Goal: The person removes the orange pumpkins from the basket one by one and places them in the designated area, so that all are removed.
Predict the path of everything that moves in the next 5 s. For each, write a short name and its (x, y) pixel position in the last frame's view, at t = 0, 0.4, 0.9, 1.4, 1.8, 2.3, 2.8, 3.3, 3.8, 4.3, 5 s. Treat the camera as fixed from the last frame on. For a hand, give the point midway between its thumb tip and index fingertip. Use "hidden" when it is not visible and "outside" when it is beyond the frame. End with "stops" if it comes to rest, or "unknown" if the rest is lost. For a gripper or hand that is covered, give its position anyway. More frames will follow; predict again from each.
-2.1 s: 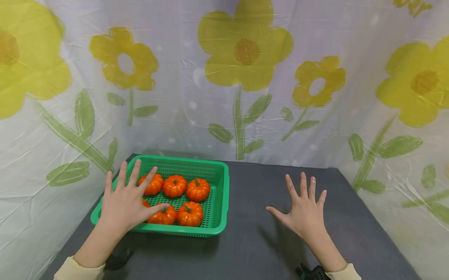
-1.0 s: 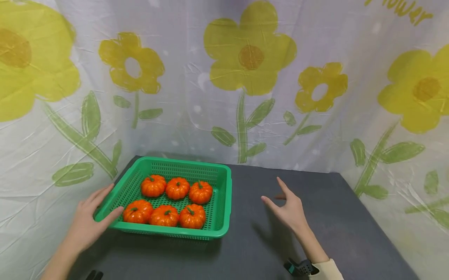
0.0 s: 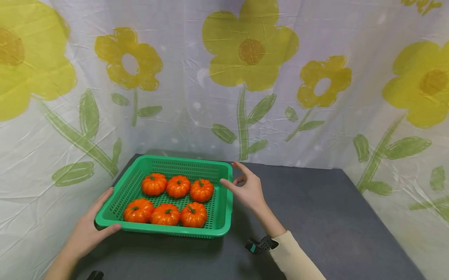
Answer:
small orange pumpkin: (202, 191) (202, 191) (202, 191) (202, 191) (201, 191) (201, 188) (198, 185) (204, 175) (227, 171) (255, 176) (304, 191)
right hand: (224, 170) (207, 162) (195, 161) (195, 176) (197, 188) (197, 191) (194, 184) (201, 172) (225, 170) (253, 174) (303, 190)

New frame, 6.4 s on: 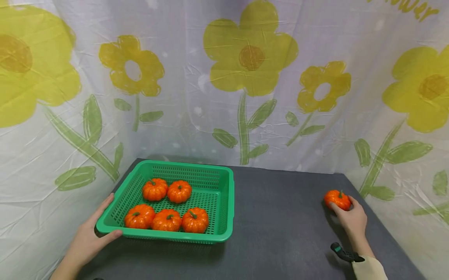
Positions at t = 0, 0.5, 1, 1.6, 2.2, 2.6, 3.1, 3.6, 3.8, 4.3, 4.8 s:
right hand: (336, 198) (335, 199) (336, 199) (335, 191) (295, 181) (272, 180) (247, 175) (228, 166) (219, 163) (198, 158) (180, 167)

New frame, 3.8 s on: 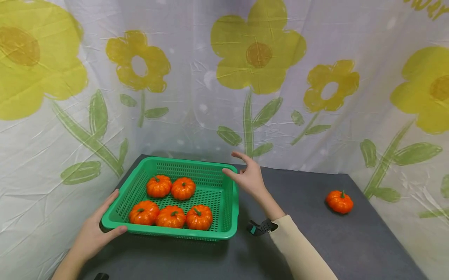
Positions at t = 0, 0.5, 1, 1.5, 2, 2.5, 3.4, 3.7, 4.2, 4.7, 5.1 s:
small orange pumpkin: (183, 189) (183, 189) (183, 189) (183, 189) (183, 189) (182, 189) (181, 187) (182, 185) (188, 180) (205, 176) (224, 174)
right hand: (223, 161) (203, 155) (184, 164) (182, 177) (182, 187) (183, 187) (180, 184) (182, 182) (189, 177) (206, 174) (226, 173)

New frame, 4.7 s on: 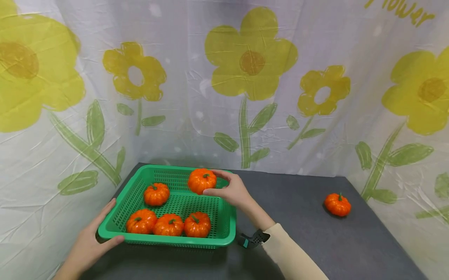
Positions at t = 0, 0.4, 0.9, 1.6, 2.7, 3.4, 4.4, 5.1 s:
small orange pumpkin: (202, 181) (221, 179) (244, 181) (273, 189) (308, 203) (312, 205) stops
right hand: (203, 180) (223, 178) (244, 182) (274, 190) (308, 204) (312, 207) (313, 206) (317, 204)

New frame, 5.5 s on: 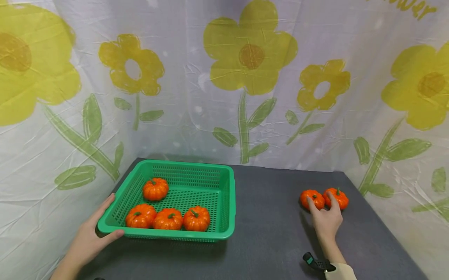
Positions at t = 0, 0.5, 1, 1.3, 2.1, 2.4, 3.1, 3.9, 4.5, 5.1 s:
small orange pumpkin: (156, 189) (156, 189) (156, 189) (156, 189) (156, 189) (156, 189) (156, 189) (155, 189) (155, 187) (154, 175)
right hand: (313, 193) (289, 184) (248, 173) (222, 162) (178, 158) (169, 162) (159, 175) (156, 187) (156, 184) (155, 173)

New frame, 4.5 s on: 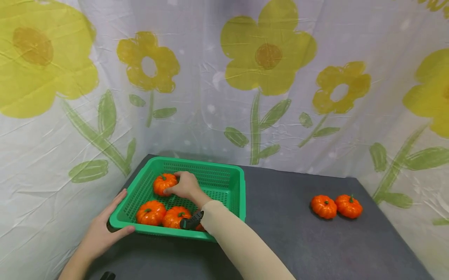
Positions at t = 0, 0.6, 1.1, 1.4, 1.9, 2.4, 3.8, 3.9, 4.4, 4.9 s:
small orange pumpkin: (166, 185) (165, 173) (175, 167) (191, 163) (219, 167) (243, 174) (293, 204) (294, 204) (299, 204) (299, 203)
right hand: (166, 182) (166, 171) (177, 164) (191, 162) (220, 166) (244, 174) (293, 204) (295, 205) (299, 205) (299, 205)

